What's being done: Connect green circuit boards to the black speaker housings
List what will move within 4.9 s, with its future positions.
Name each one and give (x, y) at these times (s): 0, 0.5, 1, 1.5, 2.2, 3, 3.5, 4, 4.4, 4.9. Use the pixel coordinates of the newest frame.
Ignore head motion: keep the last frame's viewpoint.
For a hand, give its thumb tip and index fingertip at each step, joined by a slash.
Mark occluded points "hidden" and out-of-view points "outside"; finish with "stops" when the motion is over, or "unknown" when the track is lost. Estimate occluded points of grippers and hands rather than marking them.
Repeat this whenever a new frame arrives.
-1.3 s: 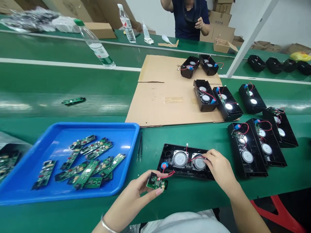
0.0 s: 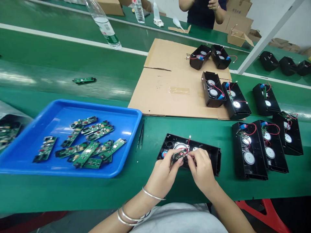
green circuit board: (179, 156) (177, 156) (177, 157) (177, 157) (176, 156) (141, 174) (149, 170) (167, 170) (165, 171) (165, 171)
black tweezers: (141, 133) (141, 133) (141, 133) (141, 133) (141, 133) (136, 139) (226, 154) (212, 183) (206, 197) (205, 198)
left hand: (182, 159)/(184, 153) (181, 159)/(185, 153) (179, 159)/(186, 153) (178, 158)/(186, 154) (183, 155)/(176, 150) (143, 175)/(141, 168) (154, 171)/(153, 162) (172, 171)/(168, 163) (172, 173)/(166, 164) (171, 174)/(166, 164)
right hand: (189, 155)/(187, 160) (190, 154)/(187, 159) (187, 156)/(184, 160) (186, 156)/(184, 161) (193, 158)/(190, 161) (137, 137)/(139, 140) (218, 157)/(197, 145) unknown

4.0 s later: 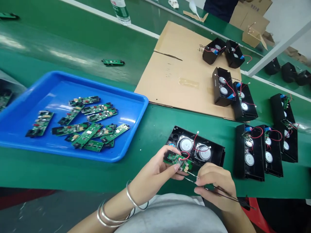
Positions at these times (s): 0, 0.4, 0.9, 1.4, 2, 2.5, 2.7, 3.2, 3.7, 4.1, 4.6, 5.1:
black tweezers: (230, 181) (216, 192) (216, 193) (216, 193) (214, 189) (213, 190) (213, 191) (214, 198) (215, 195) (215, 191) (216, 193) (215, 194)

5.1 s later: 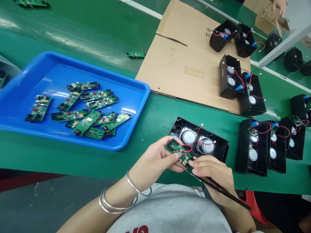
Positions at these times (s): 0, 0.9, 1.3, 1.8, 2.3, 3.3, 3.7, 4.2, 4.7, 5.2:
green circuit board: (179, 153) (175, 149) (171, 159) (168, 174) (187, 160) (189, 141) (189, 141) (193, 138) (192, 135) (191, 144)
black tweezers: (219, 188) (219, 183) (219, 141) (145, 119) stops
left hand: (190, 155)/(182, 146) (185, 150)/(177, 140) (176, 161)/(174, 153) (168, 179)/(170, 168) (190, 163)/(190, 155) (191, 143)/(189, 136) (190, 143)/(191, 136) (193, 141)/(198, 136) (194, 137)/(199, 133) (189, 145)/(198, 143)
right hand: (197, 175)/(191, 179) (199, 172)/(194, 171) (192, 149)/(190, 134) (148, 124)/(144, 115) (215, 148)/(214, 151) (199, 143)/(192, 145) (197, 143)/(192, 148) (197, 143)/(193, 145) (198, 139)/(196, 143) (196, 144)/(194, 146)

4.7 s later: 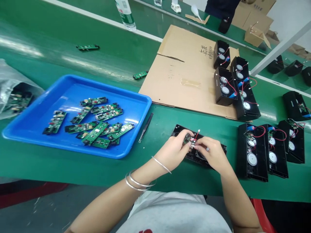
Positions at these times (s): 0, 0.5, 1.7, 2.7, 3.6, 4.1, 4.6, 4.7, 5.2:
green circuit board: (189, 141) (188, 149) (187, 145) (188, 146) (186, 148) (186, 148) (194, 152) (237, 130) hidden
black speaker housing: (199, 146) (199, 146) (199, 146) (199, 146) (199, 146) (194, 149) (199, 158) (238, 147) (276, 97)
left hand: (190, 143)/(195, 139) (186, 150)/(195, 148) (190, 146)/(188, 140) (190, 147)/(194, 143) (188, 150)/(193, 145) (188, 153)/(189, 146) (198, 121)/(193, 129) (199, 87)/(202, 96) (225, 94)/(220, 94)
right hand: (195, 145)/(193, 149) (193, 149)/(192, 151) (195, 152)/(190, 156) (194, 150)/(193, 151) (191, 150)/(191, 152) (205, 171)/(208, 137) (210, 190)/(221, 149) (252, 183)/(268, 148) (277, 95)/(287, 93)

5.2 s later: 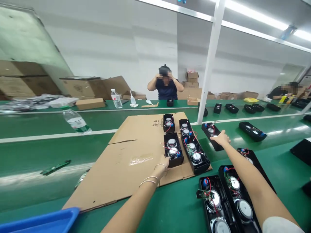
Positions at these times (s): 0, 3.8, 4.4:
black speaker housing: (213, 135) (156, 174) (156, 174)
black speaker housing: (173, 149) outside outside
left hand: (172, 154)/(170, 154) outside outside
right hand: (210, 135)/(216, 131) outside outside

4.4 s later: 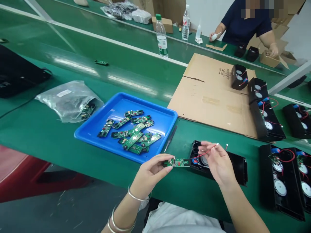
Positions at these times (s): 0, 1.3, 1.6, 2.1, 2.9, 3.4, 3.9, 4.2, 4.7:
green circuit board: (177, 162) (185, 159) (184, 156) (185, 161) (186, 167) (205, 175) (205, 162) stops
left hand: (173, 167)/(172, 158) (183, 167)/(186, 161) (182, 162)/(186, 151) (184, 166)/(190, 157) (188, 169)/(187, 156) (207, 180)/(209, 173) (207, 166)/(207, 157) stops
right hand: (211, 148)/(207, 150) (193, 158)/(193, 171) (193, 159)/(190, 170) (193, 159)/(191, 172) (192, 165)/(190, 171) (229, 176)/(222, 179) (224, 164)/(216, 167) (223, 176)/(219, 179) (219, 168)/(216, 173)

